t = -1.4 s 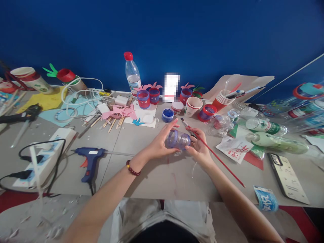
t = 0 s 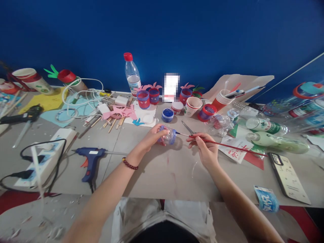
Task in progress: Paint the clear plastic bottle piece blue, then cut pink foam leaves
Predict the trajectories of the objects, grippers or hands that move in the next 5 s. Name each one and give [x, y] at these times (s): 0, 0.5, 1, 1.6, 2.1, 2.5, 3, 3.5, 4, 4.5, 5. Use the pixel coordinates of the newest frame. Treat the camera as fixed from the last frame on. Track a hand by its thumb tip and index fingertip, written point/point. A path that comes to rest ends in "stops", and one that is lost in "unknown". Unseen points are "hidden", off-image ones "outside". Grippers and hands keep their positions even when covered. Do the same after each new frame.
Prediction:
long red paintbrush: [221, 144] [221, 150] [223, 150] [227, 151] [228, 150] [227, 149] [226, 147] [226, 148] [228, 147] [230, 149] [228, 151]
left hand: [171, 131]/[167, 130] [169, 130]/[166, 130] [170, 131]/[166, 131] [170, 133]/[166, 131] [171, 135]/[167, 132] [170, 136]/[167, 132] [169, 137]/[168, 132] [170, 138]/[168, 132] [170, 138]/[168, 133] [171, 142]/[169, 130] [172, 140]/[168, 129]
right hand: [196, 137]/[193, 137] [189, 141]/[187, 141] [190, 140]/[188, 141] [191, 141]/[189, 143] [192, 141]/[191, 143] [191, 141]/[190, 143] [192, 140]/[191, 143] [192, 141]/[191, 143] [192, 139]/[192, 142] [199, 138]/[197, 140] [194, 141]/[192, 142]

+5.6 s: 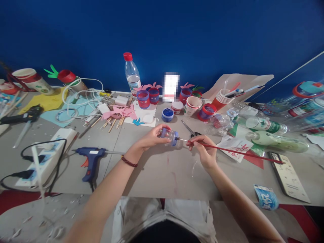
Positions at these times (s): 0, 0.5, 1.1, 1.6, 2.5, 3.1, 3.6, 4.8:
clear plastic bottle piece with blue paint: [170, 136] [170, 138] [170, 138] [165, 133] [167, 129] [171, 129] stops
long red paintbrush: [228, 151] [228, 148] [234, 148] [229, 144] [229, 150] [226, 149] [227, 150] [226, 164]
left hand: [172, 141]/[170, 130] [172, 144]/[170, 132] [171, 145]/[170, 133] [163, 124]/[166, 129] [170, 135]/[166, 123] [165, 133]/[173, 129] [165, 134]/[172, 128] [164, 131]/[172, 127]
right hand: [195, 141]/[192, 143] [194, 141]/[192, 143] [197, 141]/[195, 143] [203, 133]/[199, 134] [202, 134]/[199, 132] [198, 137]/[194, 137] [197, 136]/[194, 137] [195, 143]/[190, 143]

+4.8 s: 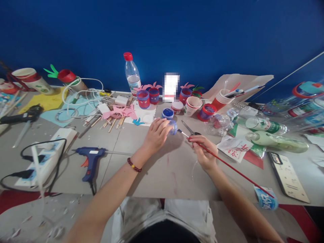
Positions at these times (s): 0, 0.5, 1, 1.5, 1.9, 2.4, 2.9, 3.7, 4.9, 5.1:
long red paintbrush: [226, 164] [227, 161] [225, 159] [223, 158] [224, 159] [226, 153] [227, 153] [226, 155] [220, 157] [219, 155]
right hand: [195, 143]/[189, 143] [194, 142]/[190, 142] [192, 141]/[187, 140] [193, 140]/[189, 138] [194, 140]/[190, 140] [197, 137]/[192, 135] [198, 136]/[194, 134] [197, 137]/[195, 135] [195, 138]/[190, 137] [197, 138]/[191, 136]

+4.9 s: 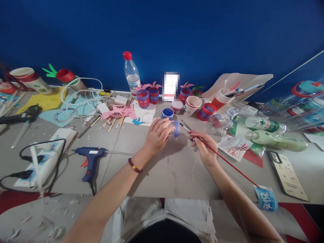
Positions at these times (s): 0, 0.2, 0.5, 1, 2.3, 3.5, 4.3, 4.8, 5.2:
clear plastic bottle piece with blue paint: [173, 128] [173, 131] [174, 132] stops
long red paintbrush: [220, 156] [219, 154] [219, 154] [220, 155] [282, 77] [221, 80] [218, 84] [226, 81] [255, 73]
left hand: [168, 132]/[173, 128] [169, 133]/[175, 130] [169, 136]/[175, 131] [173, 137]/[171, 126] [166, 127]/[169, 128] [167, 131]/[169, 129] stops
right hand: [195, 138]/[190, 137] [197, 138]/[191, 136] [196, 138]/[190, 136] [197, 137]/[194, 133] [225, 82]/[221, 84] [200, 96]/[198, 96] [198, 99]/[198, 98] [202, 95]/[202, 94] [211, 84]/[213, 85]

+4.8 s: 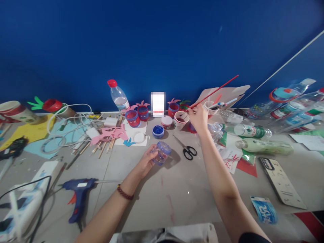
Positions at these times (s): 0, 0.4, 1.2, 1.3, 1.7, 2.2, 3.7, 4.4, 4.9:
clear plastic bottle piece with blue paint: [161, 153] [163, 152] [159, 152] [159, 152] [160, 152] [159, 151] [158, 149] stops
long red paintbrush: [209, 96] [231, 92] [207, 141] [208, 142] [211, 141] [210, 140] [216, 155] [214, 156] [214, 156]
left hand: [158, 151]/[161, 147] [159, 153]/[160, 148] [161, 150]/[157, 146] [162, 151]/[158, 146] [164, 153]/[158, 145] [163, 151]/[158, 145] [159, 147]/[155, 146] [165, 154]/[155, 146] [160, 147]/[152, 145]
right hand: [189, 109]/[189, 109] [194, 102]/[196, 102] [182, 143]/[187, 142] [182, 145]/[187, 144] [185, 144]/[189, 143] [184, 145]/[188, 144] [184, 146]/[189, 148] [180, 148]/[183, 150] [179, 148]/[182, 150]

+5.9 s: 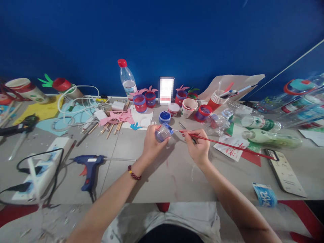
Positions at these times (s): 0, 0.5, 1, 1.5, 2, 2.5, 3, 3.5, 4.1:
left hand: [169, 138]/[162, 129] [166, 130]/[157, 128] [170, 138]/[162, 129] [166, 138]/[169, 131] [169, 139]/[163, 129] [166, 133]/[156, 127] [166, 139]/[170, 132] [164, 136]/[166, 129] [166, 134]/[159, 126]

